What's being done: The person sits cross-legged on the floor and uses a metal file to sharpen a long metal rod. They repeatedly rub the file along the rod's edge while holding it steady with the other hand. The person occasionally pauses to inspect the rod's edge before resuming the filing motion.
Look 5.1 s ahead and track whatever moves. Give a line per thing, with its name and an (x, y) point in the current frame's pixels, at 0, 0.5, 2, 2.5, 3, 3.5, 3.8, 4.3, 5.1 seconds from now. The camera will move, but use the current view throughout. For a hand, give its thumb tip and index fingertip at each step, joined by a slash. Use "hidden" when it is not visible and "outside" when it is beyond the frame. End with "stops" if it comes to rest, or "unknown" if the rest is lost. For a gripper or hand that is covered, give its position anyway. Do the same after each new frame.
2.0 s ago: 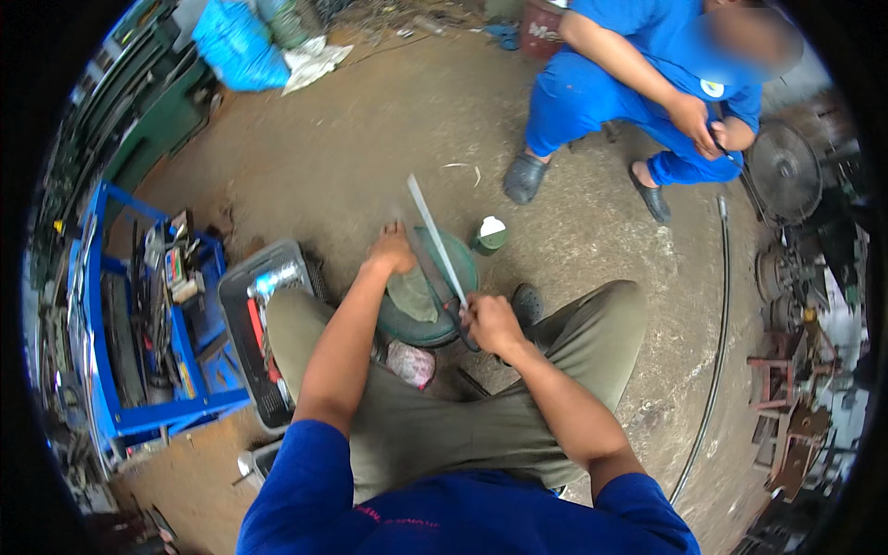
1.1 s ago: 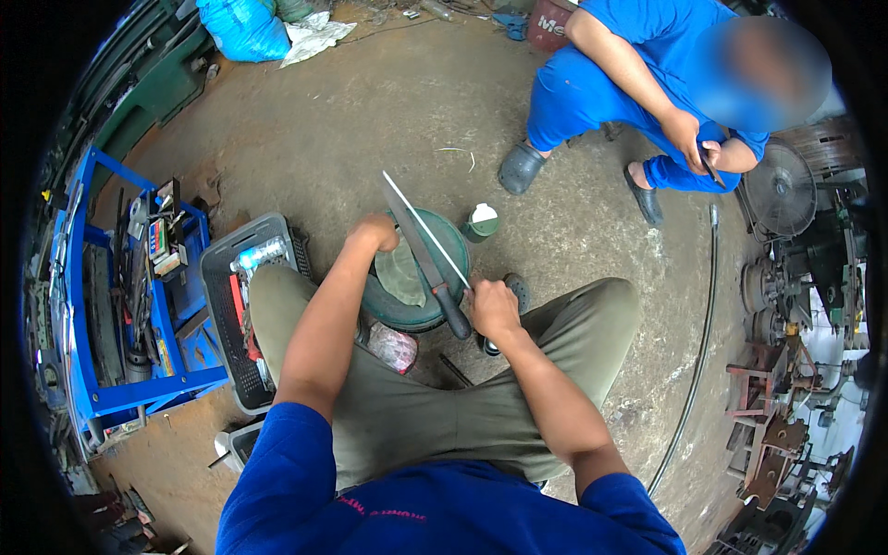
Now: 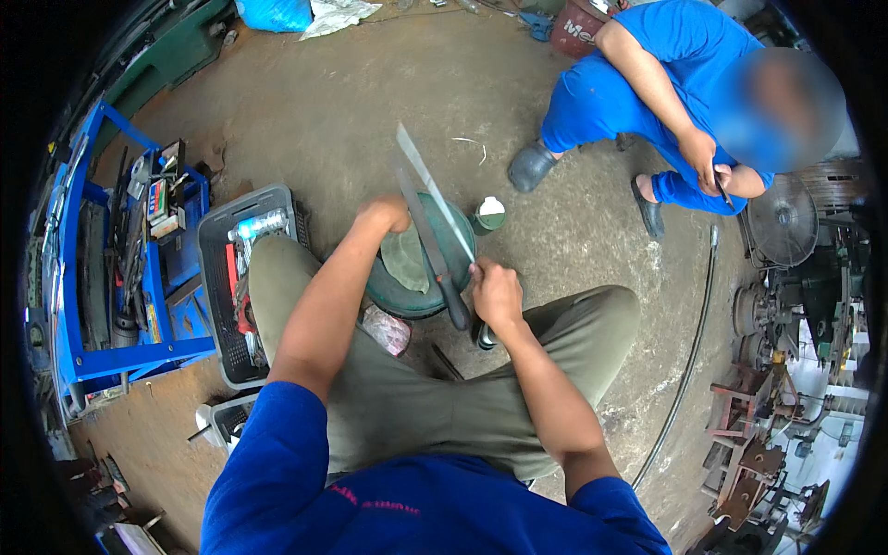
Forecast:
long silver metal rod: (440, 201) (432, 205) (442, 196) (447, 178) (436, 215) (482, 146) (447, 212) (468, 154) (418, 216)
right hand: (477, 265)/(479, 270) (469, 267)/(473, 273) (476, 262)/(480, 268) (475, 258)/(480, 264) (474, 264)/(481, 271) (488, 246)/(488, 249) (475, 270)/(481, 273) (480, 253)/(482, 258) (460, 281)/(458, 287)

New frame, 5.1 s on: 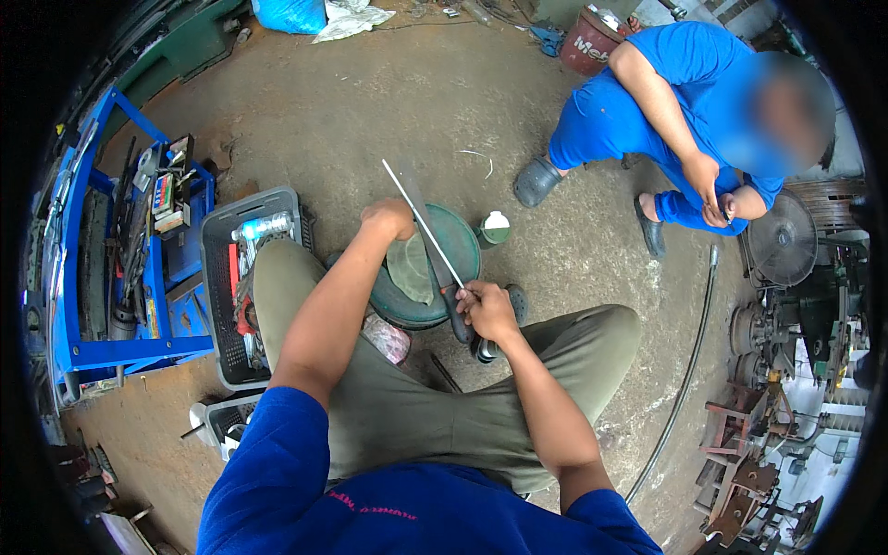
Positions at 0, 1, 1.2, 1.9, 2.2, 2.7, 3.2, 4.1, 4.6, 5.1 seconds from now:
long silver metal rod: (425, 228) (432, 239) (432, 239) (441, 224) (447, 223) (480, 163) (444, 224) (436, 235) (422, 244) (407, 225)
left hand: (398, 226)/(398, 213) (407, 227)/(416, 201) (407, 233)/(417, 200) (411, 234)/(417, 192) (413, 232)/(417, 193) (407, 230)/(414, 209) (404, 241)/(399, 224) (404, 240)/(396, 218) (417, 221)/(402, 214) (413, 229)/(407, 233)
right hand: (464, 294)/(462, 299) (455, 299)/(454, 300) (458, 296)/(464, 293) (476, 279)/(477, 282) (486, 271)/(487, 273) (492, 262)/(494, 267) (476, 272)/(482, 283) (468, 282)/(472, 284) (453, 313)/(443, 308) (439, 302)/(463, 285)

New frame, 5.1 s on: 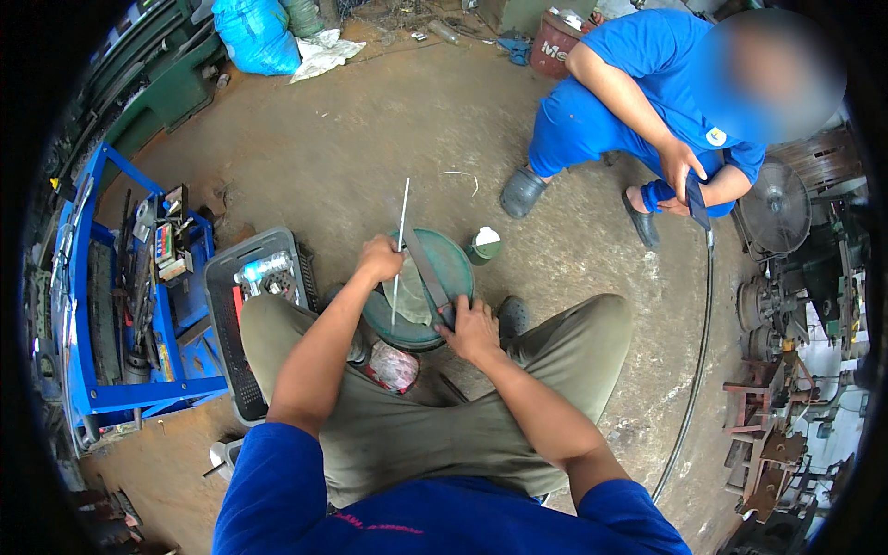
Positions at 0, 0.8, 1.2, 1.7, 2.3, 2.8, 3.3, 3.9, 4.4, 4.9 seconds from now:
long silver metal rod: (400, 251) (395, 274) (371, 260) (370, 259) (368, 254) (367, 251) (363, 250) (359, 248) (351, 254) (354, 256)
metal file with black and red handle: (433, 284) (448, 248) (446, 260) (446, 256) (449, 251) (449, 259) (451, 246) (448, 254) (447, 255) (440, 241)
left hand: (406, 254)/(400, 258) (392, 275)/(392, 287) (357, 268)/(351, 281) (363, 268)/(358, 273) (354, 266)/(344, 266) (353, 261)/(343, 258) (352, 255)/(345, 262) (346, 261)/(337, 252) (347, 261)/(337, 259) (351, 261)/(341, 272)
right hand: (438, 322)/(460, 302) (454, 294)/(461, 299) (454, 302)/(461, 302) (455, 296)/(462, 295) (456, 292)/(464, 293) (456, 296)/(463, 299) (458, 288)/(466, 284) (453, 292)/(463, 288) (451, 297)/(461, 295) (449, 293)/(459, 288)

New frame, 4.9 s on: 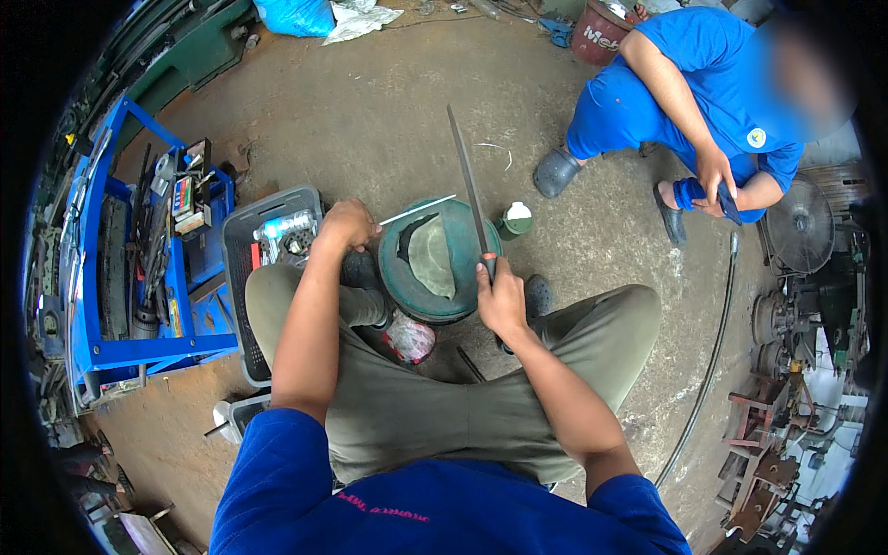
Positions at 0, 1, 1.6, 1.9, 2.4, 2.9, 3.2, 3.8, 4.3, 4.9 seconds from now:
long silver metal rod: (384, 223) (375, 222) (345, 192) (309, 320) (316, 413) (362, 338) (420, 284) (422, 275) (423, 283) (423, 306)
metal file with black and red handle: (477, 215) (461, 211) hidden hidden hidden (450, 241) (466, 242) (478, 258) (472, 248) (452, 241)
left hand: (381, 228)/(369, 238) (366, 235)/(356, 236) (352, 196)/(351, 205) (316, 340)/(312, 329) (327, 423)/(320, 420) (373, 389)/(380, 361) (419, 304)/(423, 285) (428, 291)/(416, 274) (413, 310)/(410, 297) (394, 356)/(398, 340)
right hand: (482, 270)/(491, 265) (468, 261)/(475, 256) (461, 272)/(460, 258) (456, 230)/(463, 223) (403, 247)/(407, 248) (436, 262)/(440, 265) (452, 291)/(461, 286) (478, 290)/(490, 286) (462, 291)/(473, 271) (452, 300)/(464, 272)

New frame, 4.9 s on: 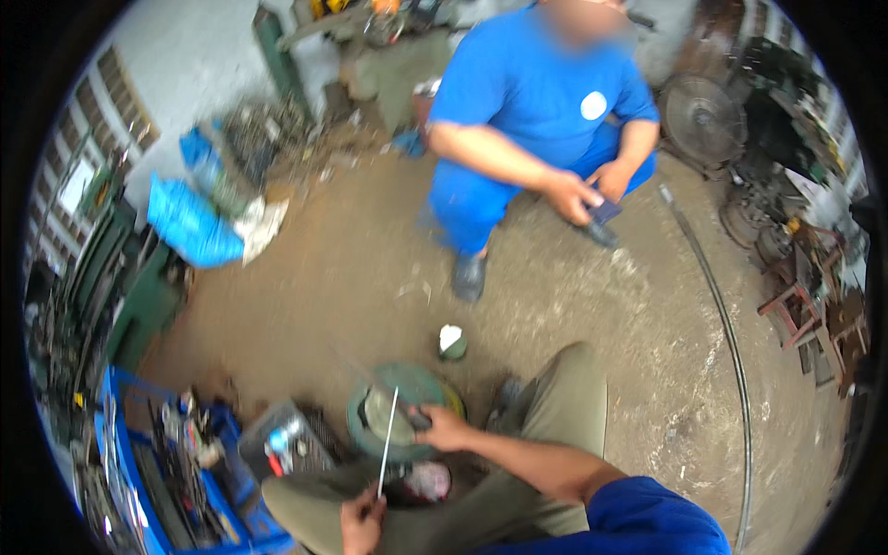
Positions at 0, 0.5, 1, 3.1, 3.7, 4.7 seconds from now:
long silver metal rod: (386, 455) (374, 463) (382, 464) (372, 419) (366, 419) (373, 416)
metal file with black and red handle: (390, 394) (394, 403) (396, 401) (411, 390) (415, 394) (418, 397)
left hand: (382, 499)/(381, 487) (375, 504)/(367, 486) (383, 499)/(375, 483) (371, 440)/(374, 442) (365, 441)/(359, 442) (373, 442)/(368, 447)
right hand: (414, 438)/(415, 411) (413, 439)/(416, 431) (413, 433)/(416, 429) (437, 418)/(442, 406) stops

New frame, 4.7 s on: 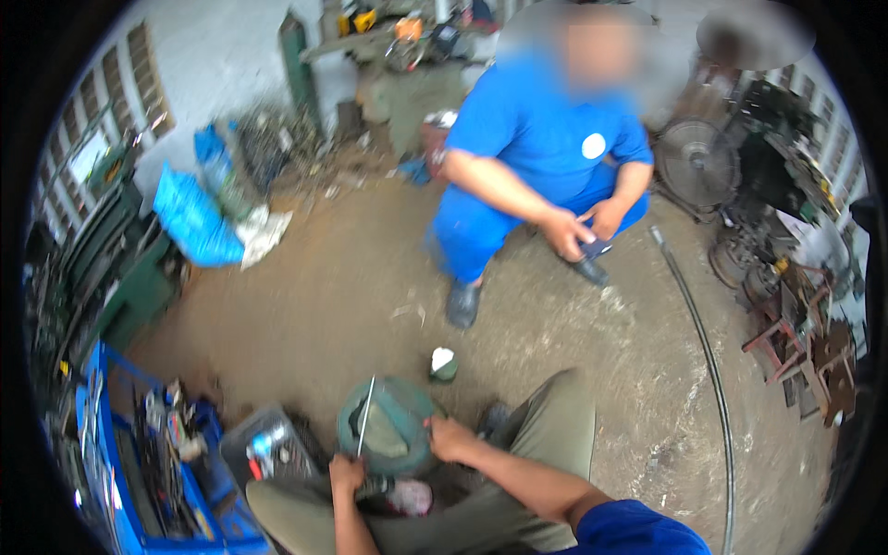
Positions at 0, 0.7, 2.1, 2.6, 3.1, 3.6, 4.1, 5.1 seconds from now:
metal file with black and red handle: (411, 413) (412, 405) (387, 377) (399, 392) (390, 396) (397, 406) (404, 400) (405, 399)

